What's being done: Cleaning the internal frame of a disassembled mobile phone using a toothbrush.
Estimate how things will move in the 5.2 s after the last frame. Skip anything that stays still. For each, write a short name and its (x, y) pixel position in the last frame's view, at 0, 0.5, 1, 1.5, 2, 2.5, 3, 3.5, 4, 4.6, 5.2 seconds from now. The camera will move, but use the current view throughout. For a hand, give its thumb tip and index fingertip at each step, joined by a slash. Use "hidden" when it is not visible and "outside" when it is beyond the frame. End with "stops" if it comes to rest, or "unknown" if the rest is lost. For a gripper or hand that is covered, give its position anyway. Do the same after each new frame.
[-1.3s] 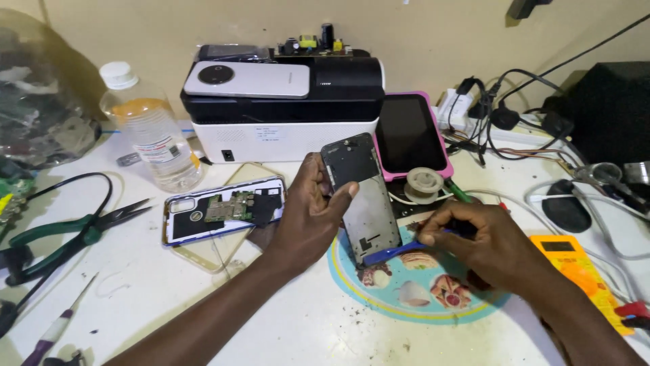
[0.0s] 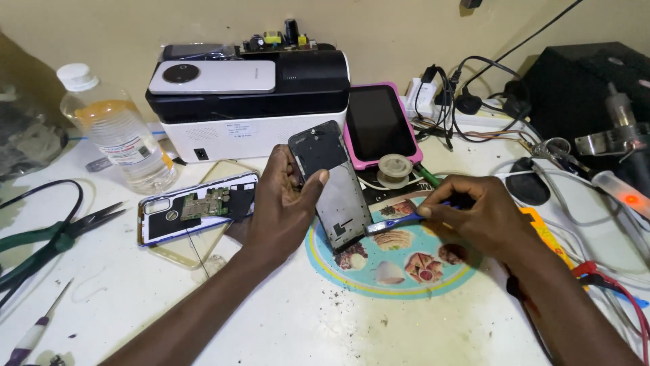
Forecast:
gray and black phone frame: (330, 187) (330, 186) (346, 190) (345, 201) (347, 212) (350, 218) (316, 216) (321, 232) (325, 237) (326, 237) (331, 237)
blue toothbrush: (414, 217) (407, 213) (344, 216) (366, 182) (376, 187) (367, 211) (389, 225) (360, 264) stops
left hand: (320, 172)/(317, 161) (322, 167)/(310, 172) (346, 148)/(350, 156) (356, 160)/(361, 151) (363, 172)/(370, 178) (369, 175)/(376, 182) (336, 181)/(310, 186) (336, 204)/(313, 195) (346, 206)/(360, 173) (348, 199)/(362, 171) (355, 192)/(360, 175)
right hand: (423, 214)/(427, 209) (419, 212)/(422, 209) (378, 201)/(388, 193) (404, 171)/(409, 168) (405, 186)/(414, 183) (394, 213)/(401, 209) (411, 227)/(418, 225) (414, 216)/(412, 215) (362, 225)/(354, 223) (366, 242)/(357, 211) (355, 228)/(355, 227)

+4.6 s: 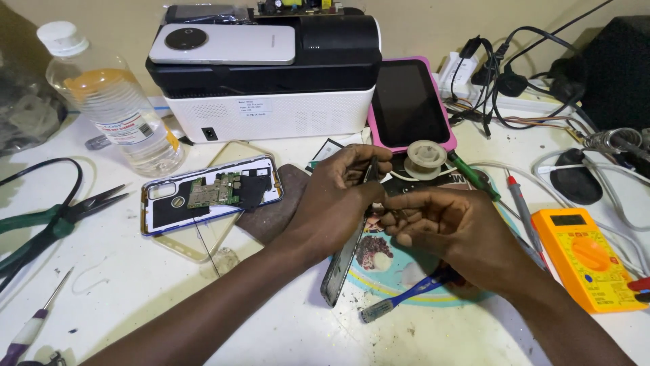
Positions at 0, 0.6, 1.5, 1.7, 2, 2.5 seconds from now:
left hand: (378, 194)/(394, 161) (386, 186)/(391, 166) (379, 184)/(399, 160) (381, 184)/(399, 160) (377, 183)/(395, 157) (379, 189)/(396, 174)
right hand: (394, 242)/(384, 205) (381, 225)/(382, 223) (373, 227)/(384, 230) (378, 222)/(388, 228) (376, 225)/(385, 229) (379, 228)/(399, 236)

